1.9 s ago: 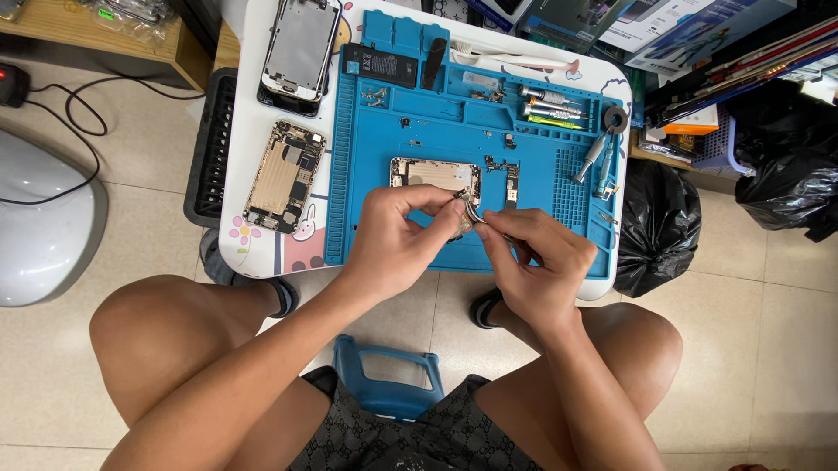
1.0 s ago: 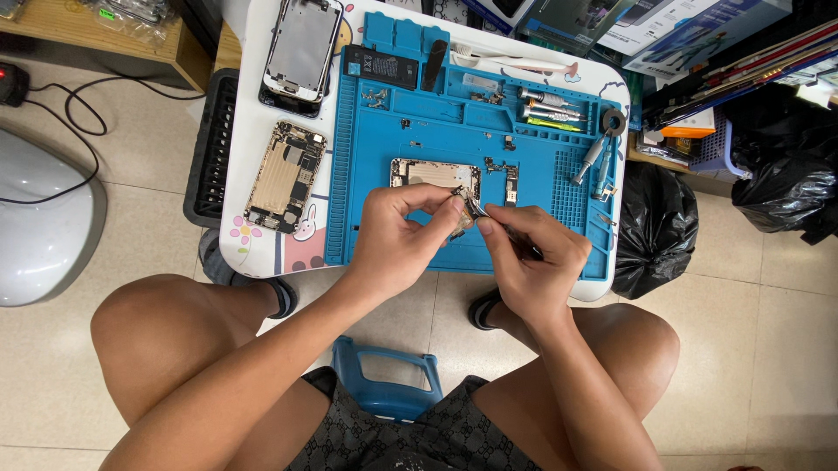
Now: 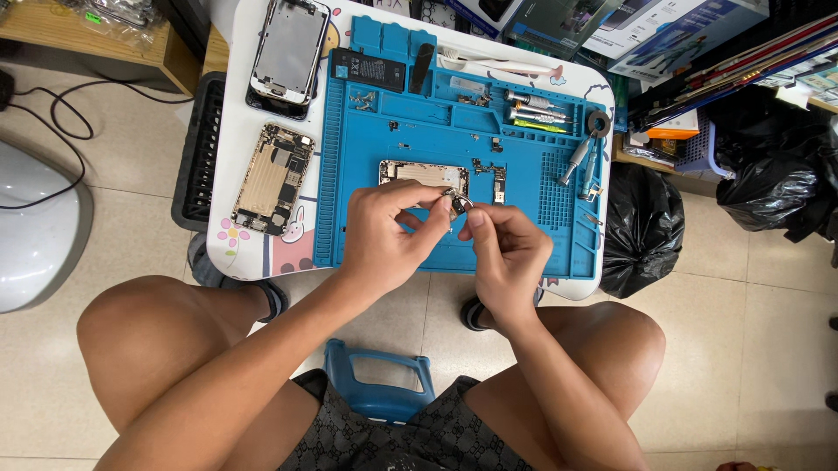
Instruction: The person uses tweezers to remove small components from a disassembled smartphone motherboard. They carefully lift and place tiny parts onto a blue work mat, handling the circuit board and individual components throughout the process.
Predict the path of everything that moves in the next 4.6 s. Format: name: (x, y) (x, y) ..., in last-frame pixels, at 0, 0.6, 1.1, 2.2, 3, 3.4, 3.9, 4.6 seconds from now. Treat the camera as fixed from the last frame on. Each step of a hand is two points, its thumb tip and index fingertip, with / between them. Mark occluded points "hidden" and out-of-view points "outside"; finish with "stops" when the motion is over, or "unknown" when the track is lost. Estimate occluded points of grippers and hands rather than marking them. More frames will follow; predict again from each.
curved metal tweezers: (484, 220) (495, 205) (493, 217) (490, 220) (491, 224) (487, 228) (482, 221) (492, 199)
small phone circuit board with flex cable: (457, 204) (450, 199) (460, 202) (458, 205) (455, 205) (454, 207) (455, 204) (469, 182)
left hand: (446, 202)/(453, 207) (443, 193)/(454, 196) (453, 200)/(460, 207) (446, 199)/(453, 208) (444, 200)/(452, 208) (444, 200)/(451, 208) (444, 201)/(457, 206) (460, 171)/(472, 166)
right hand: (475, 208)/(465, 209) (491, 206)/(476, 207) (477, 210)/(476, 200) (479, 211)/(472, 212) (476, 215)/(477, 205) (474, 218)/(472, 209) (472, 213)/(468, 209) (481, 189)/(473, 187)

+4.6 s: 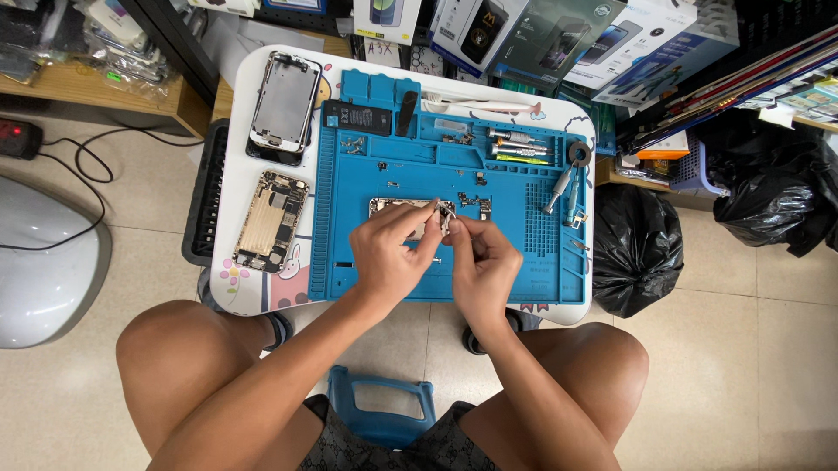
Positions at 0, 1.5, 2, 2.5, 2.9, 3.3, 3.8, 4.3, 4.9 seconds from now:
curved metal tweezers: (469, 232) (483, 208) (487, 211) (482, 214) (492, 214) (489, 212) (477, 213) (494, 208) (498, 221)
small phone circuit board with flex cable: (445, 217) (455, 196) (457, 193) (449, 195) (458, 200) (458, 199) (451, 199) (464, 197) (466, 202)
left hand: (435, 209)/(445, 205) (443, 188)/(458, 181) (460, 187)/(467, 193) (447, 186)/(454, 191) (445, 198)/(455, 196) (447, 209)/(459, 195) (441, 191)/(441, 187) (420, 170)/(424, 157) (378, 157)/(378, 155)
right hand: (458, 223)/(451, 221) (466, 196)/(475, 184) (473, 204)/(477, 193) (467, 208)/(471, 195) (469, 206)/(462, 200) (467, 199)/(463, 206) (459, 199)/(455, 220) (479, 199)/(473, 219) (481, 208)/(477, 226)

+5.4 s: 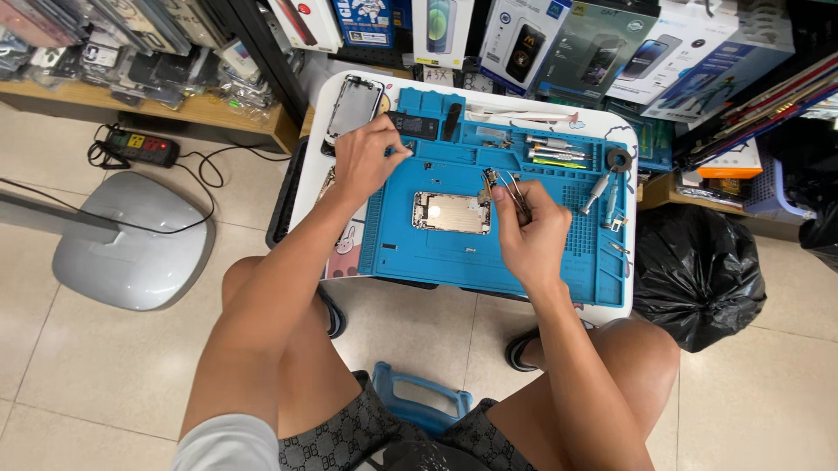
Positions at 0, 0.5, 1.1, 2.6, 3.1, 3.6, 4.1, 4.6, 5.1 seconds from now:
curved metal tweezers: (517, 199) (496, 221) (520, 228) (590, 145) (586, 122) (600, 151) (598, 180) (547, 161) (510, 164)
small phone circuit board with flex cable: (488, 184) (467, 209) (492, 213) (577, 131) (575, 115) (583, 143) (578, 164) (517, 147) (481, 156)
left hand: (404, 151)/(401, 153) (416, 144)/(398, 157) (415, 157)/(395, 150) (378, 115)/(360, 145) (368, 92)/(350, 119) (378, 114)/(368, 128) (392, 111)/(391, 118) (483, 143)/(487, 136) (487, 156)/(490, 162)
right hand: (501, 189)/(499, 207) (478, 212)/(480, 229) (500, 221)/(503, 234) (581, 136)/(589, 140) (577, 120)/(592, 123) (588, 148)/(595, 153) (590, 172)/(587, 180) (533, 148)/(524, 162) (496, 153)/(486, 173)

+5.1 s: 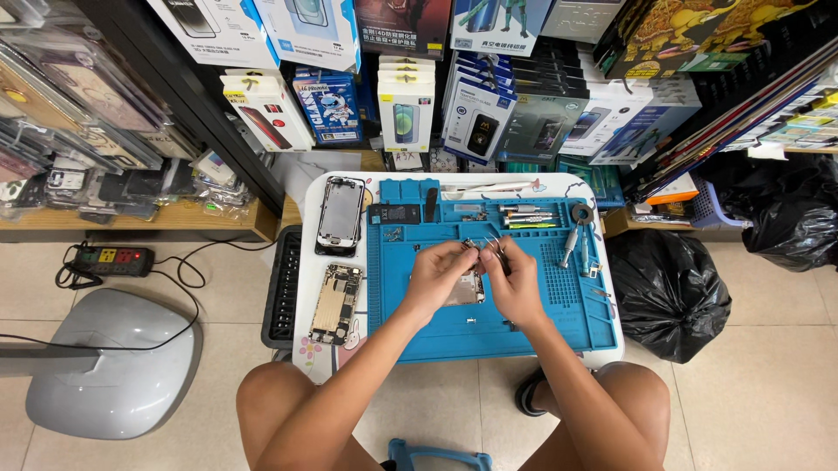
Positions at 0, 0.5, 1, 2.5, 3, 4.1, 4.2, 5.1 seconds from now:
curved metal tweezers: (501, 255) (501, 244) (491, 239) (490, 250) (490, 248) (487, 252) (487, 252) (484, 245)
left hand: (480, 251)/(482, 254) (468, 246)/(471, 244) (469, 240)/(472, 239) (466, 241)/(470, 249) stops
right hand: (487, 247)/(481, 265) (502, 237)/(488, 235) (481, 231)/(468, 231) (477, 247)/(471, 241) stops

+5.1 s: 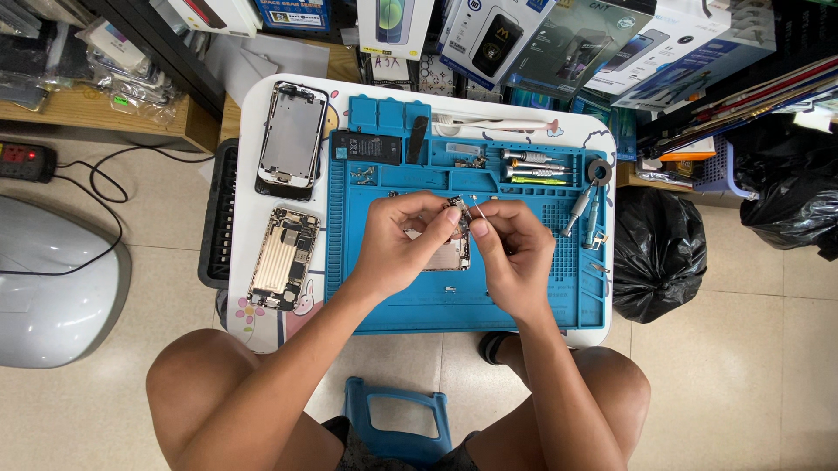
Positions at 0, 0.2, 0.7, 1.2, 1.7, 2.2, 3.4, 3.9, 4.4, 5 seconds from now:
curved metal tweezers: (488, 222) (490, 221) (493, 226) (494, 226) (498, 224) (496, 218) (488, 227) (486, 230) (480, 233) (474, 235)
right hand: (475, 215)/(468, 211) (477, 217)/(472, 211) (482, 216)/(477, 207) (486, 216)/(480, 210) (484, 217)/(475, 213) (490, 213)/(479, 208) (483, 223)/(481, 213) (477, 222)/(477, 216) (466, 223)/(463, 222) (464, 225)/(460, 226)

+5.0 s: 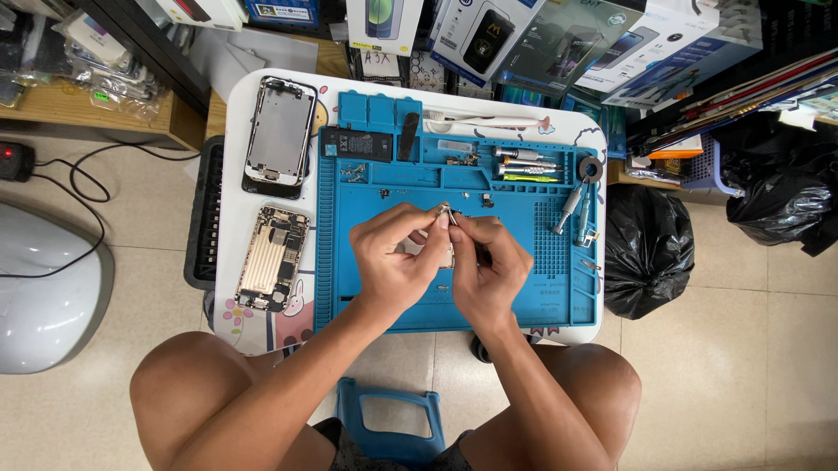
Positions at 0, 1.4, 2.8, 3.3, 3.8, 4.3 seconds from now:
curved metal tweezers: (466, 233) (466, 229) (471, 226) (495, 217) (491, 222) (486, 230)
small phone circuit board with flex cable: (445, 216) (445, 217) (450, 222) (443, 208) (424, 194) (447, 211)
left hand: (447, 214)/(453, 222) (441, 212)/(449, 220) (451, 220)/(457, 220) (443, 206)/(450, 203) (426, 190)/(425, 174) (451, 204)/(465, 197)
right hand: (457, 223)/(452, 224) (465, 226)/(462, 220) (470, 222)/(468, 223) (493, 215)/(484, 201) (478, 214)/(485, 205) (465, 216)/(474, 210)

